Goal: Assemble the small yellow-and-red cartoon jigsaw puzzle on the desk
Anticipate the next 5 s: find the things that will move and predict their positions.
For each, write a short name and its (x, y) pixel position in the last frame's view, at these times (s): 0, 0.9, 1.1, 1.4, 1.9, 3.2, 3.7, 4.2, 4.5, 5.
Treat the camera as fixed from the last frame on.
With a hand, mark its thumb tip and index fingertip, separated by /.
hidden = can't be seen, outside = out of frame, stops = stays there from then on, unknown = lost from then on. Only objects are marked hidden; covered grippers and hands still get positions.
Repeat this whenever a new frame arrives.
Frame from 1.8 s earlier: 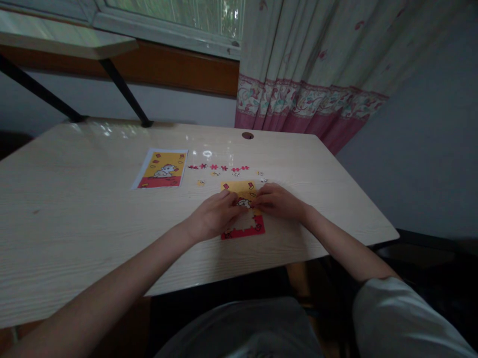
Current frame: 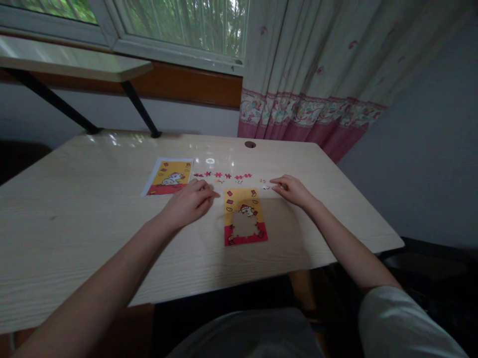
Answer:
white puzzle piece with black markings: (266, 187) (267, 190) (263, 187) (253, 193) (244, 200) (248, 212) stops
left hand: (211, 198)/(218, 197) (213, 201)/(221, 200) (220, 203)/(230, 202) (239, 202)/(243, 202) (241, 202)/(241, 203) (230, 218)/(238, 218) (232, 219)/(239, 218) (232, 220)/(238, 220) (226, 215)/(236, 213) (201, 192)/(204, 191)
right hand: (274, 188)/(270, 183) (270, 192)/(268, 189) (265, 190)/(259, 185) (252, 196)/(255, 194) (245, 202)/(249, 198) (250, 214)/(251, 213) (252, 217)/(251, 216) (252, 218)/(251, 218) (255, 212)/(253, 211) (265, 188)/(264, 190)

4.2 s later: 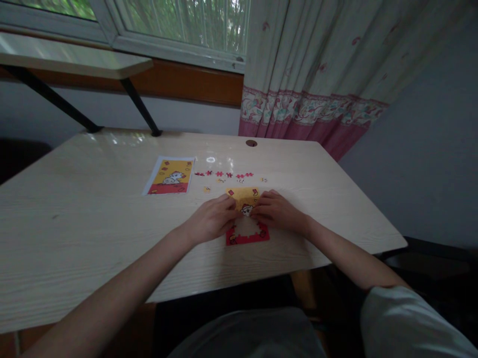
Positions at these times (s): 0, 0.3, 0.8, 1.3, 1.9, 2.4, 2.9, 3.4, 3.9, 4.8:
mostly yellow puzzle piece: (207, 189) (207, 189) (207, 189) (207, 189) (207, 189) (207, 189) (207, 189) (210, 188) (225, 190) (237, 210)
left hand: (233, 219)/(240, 219) (227, 214)/(237, 213) (203, 191)/(205, 190) (201, 191)/(202, 191) (207, 192)/(205, 191) (208, 190)/(207, 188) (208, 191)/(211, 188) (208, 190)/(211, 188) (227, 191)/(227, 192) (220, 204)/(227, 207)
right hand: (254, 218)/(252, 217) (256, 211)/(254, 211) (267, 187)/(265, 189) (264, 183)/(259, 183) (247, 183)/(243, 184) (249, 182)/(244, 182) (258, 188)/(254, 188) (261, 189)/(257, 190) (255, 192)/(249, 192) (243, 216)/(241, 211)

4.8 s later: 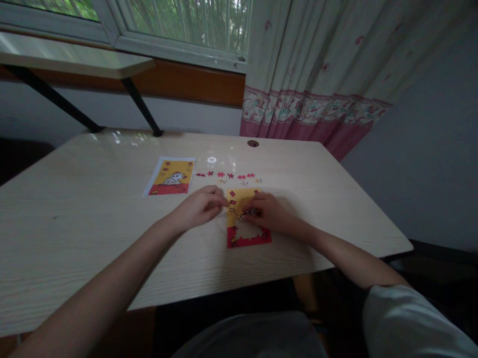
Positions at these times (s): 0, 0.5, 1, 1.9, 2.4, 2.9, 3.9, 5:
yellow-and-white puzzle piece: (258, 180) (258, 180) (258, 180) (258, 180) (258, 180) (258, 180) (260, 181) (246, 201)
left hand: (222, 206)/(228, 209) (226, 219)/(238, 221) (226, 220)/(234, 223) (223, 218)/(232, 220) (223, 217)/(234, 216) (228, 220)/(240, 219) (219, 208)/(228, 207) (235, 209)/(238, 208)
right hand: (245, 218)/(243, 213) (244, 219)/(243, 213) (246, 222)/(243, 219) (250, 215)/(245, 214) (267, 188)/(262, 185) (267, 186)/(261, 181) (266, 185)/(262, 179) (248, 204)/(249, 201)

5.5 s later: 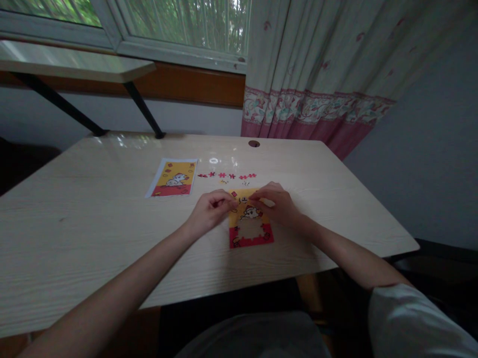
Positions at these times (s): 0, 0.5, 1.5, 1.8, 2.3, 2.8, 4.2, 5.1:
yellow-and-white puzzle piece: (243, 200) (245, 204) (242, 220) stops
white puzzle piece with black stripes: (246, 184) (246, 184) (246, 184) (246, 184) (246, 184) (246, 184) (254, 196) (245, 198)
left hand: (237, 203)/(236, 208) (233, 207)/(236, 207) (228, 221)/(236, 227) (229, 222)/(236, 229) (226, 222)/(237, 228) (226, 223)/(237, 225) (237, 206)/(241, 203) (241, 199)/(241, 203)
right hand: (251, 201)/(252, 202) (251, 208)/(251, 208) (249, 221)/(251, 222) (250, 226)/(248, 226) (251, 226)/(246, 227) (255, 199)/(252, 200) (256, 200)/(253, 196) (248, 203)/(248, 203)

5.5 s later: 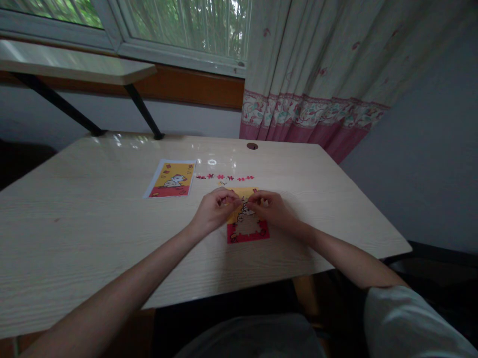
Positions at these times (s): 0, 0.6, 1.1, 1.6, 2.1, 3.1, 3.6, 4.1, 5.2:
white puzzle piece with black stripes: (244, 200) (243, 201) (243, 204) (245, 205) (244, 205) (246, 204) (245, 216) (246, 217) (245, 213)
left hand: (240, 201)/(239, 203) (238, 203)/(238, 206) (238, 202)/(238, 206) (237, 202)/(238, 205) (239, 205)/(239, 207) (243, 208)/(241, 210) (231, 217)/(237, 218) (232, 218)/(245, 219) (218, 199)/(225, 192)
right hand: (247, 205)/(247, 206) (247, 204)/(246, 200) (244, 211)/(245, 205) (248, 211)/(250, 206) (246, 211)/(249, 206) (247, 208)/(249, 204) (251, 221)/(250, 215) (251, 221)/(250, 216) (261, 209)/(257, 199)

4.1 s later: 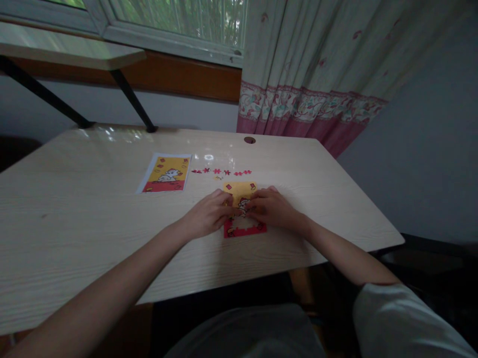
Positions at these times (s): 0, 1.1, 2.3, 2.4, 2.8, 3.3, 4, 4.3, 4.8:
yellow-and-white puzzle piece: (219, 178) (219, 178) (215, 179) (217, 181) (233, 187) (244, 190) (256, 199) (254, 202) (253, 203)
left hand: (229, 213)/(242, 214) (214, 194)/(221, 186) (210, 184)/(209, 186) (210, 184)/(212, 186) (235, 188)/(234, 188) (240, 190)/(239, 190) (228, 200)/(238, 199) (232, 208)/(243, 209) (234, 209)/(245, 210)
right hand: (248, 216)/(247, 211) (258, 204)/(254, 194) (254, 196)/(250, 183) (254, 194)/(251, 182) (252, 192)/(249, 185) (250, 192)/(249, 190) (257, 200)/(257, 201) (256, 206)/(257, 207) (256, 206)/(256, 205)

